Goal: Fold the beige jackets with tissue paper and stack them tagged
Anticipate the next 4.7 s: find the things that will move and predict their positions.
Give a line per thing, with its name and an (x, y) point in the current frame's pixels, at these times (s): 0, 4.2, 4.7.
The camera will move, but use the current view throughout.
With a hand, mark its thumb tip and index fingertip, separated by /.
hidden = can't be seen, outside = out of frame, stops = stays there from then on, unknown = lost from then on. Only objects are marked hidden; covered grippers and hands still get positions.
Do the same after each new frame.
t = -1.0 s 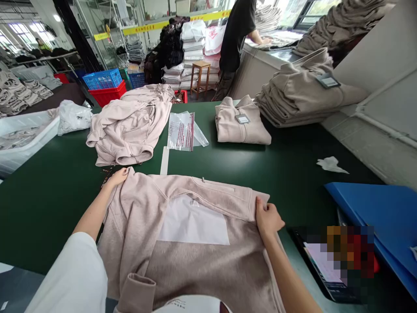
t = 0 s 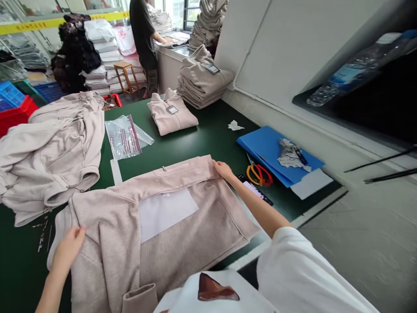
beige zip jacket with hang tag: (153, 235) (170, 261) (172, 246)
left hand: (86, 226)/(83, 235) outside (111, 259)/(117, 261)
right hand: (213, 161)/(214, 169) outside (207, 257)/(204, 239)

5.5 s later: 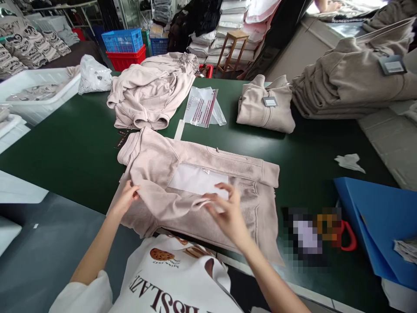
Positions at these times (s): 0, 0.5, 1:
beige zip jacket with hang tag: (195, 196) (188, 192) (188, 192)
left hand: (143, 187)/(139, 179) (155, 147)/(154, 140) unknown
right hand: (206, 201)/(204, 199) (251, 162)/(256, 166) (274, 165)/(277, 177)

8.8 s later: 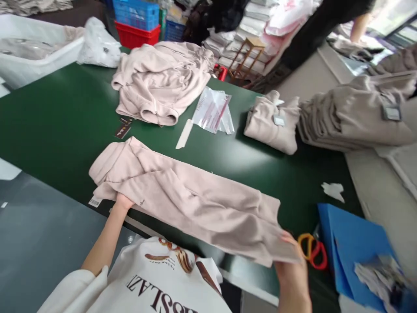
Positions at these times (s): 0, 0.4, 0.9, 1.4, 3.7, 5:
beige zip jacket with hang tag: (189, 200) (180, 190) (182, 187) (164, 187) (206, 181) (222, 214)
left hand: (126, 176)/(142, 175) (125, 168)/(138, 163) (121, 147)/(136, 151) (140, 202)/(143, 187) (229, 215)/(231, 211) (252, 190)/(247, 184)

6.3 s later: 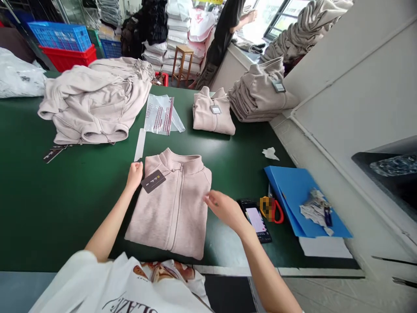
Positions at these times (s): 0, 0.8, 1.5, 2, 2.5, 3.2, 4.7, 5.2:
beige zip jacket with hang tag: (173, 204) (175, 209) (175, 208) (176, 208) (175, 207) (176, 208) (180, 211) (183, 209)
left hand: (141, 163)/(142, 166) (139, 219)/(139, 221) (137, 221)/(140, 224) (135, 221)/(139, 230) (135, 222)/(137, 232) (133, 223)/(133, 236) (166, 206)/(159, 210) (168, 185)/(165, 182)
right hand: (202, 197)/(203, 200) (157, 160)/(150, 159) (153, 168)/(155, 168) (154, 166)/(147, 167) (159, 159)/(159, 166) (161, 171)/(164, 171) (208, 221)/(211, 218) (208, 204)/(206, 199)

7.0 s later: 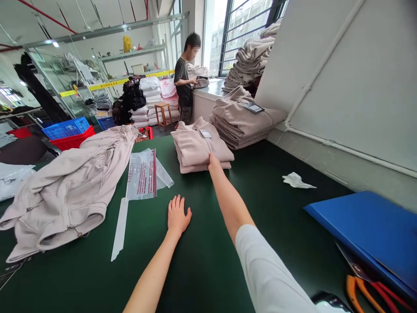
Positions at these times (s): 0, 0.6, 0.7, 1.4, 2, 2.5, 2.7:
beige zip jacket with hang tag: hidden (203, 176) (209, 202) (233, 252) (226, 246) (223, 251) (223, 251)
folded beige zip jacket with hang tag: hidden (203, 204) (209, 239) hidden hidden hidden hidden
left hand: (188, 209)/(185, 198) (173, 240)/(172, 230) (162, 252)/(165, 245) (198, 237)/(195, 238) (193, 243)/(187, 237) (198, 295)/(191, 280) (196, 298)/(191, 279)

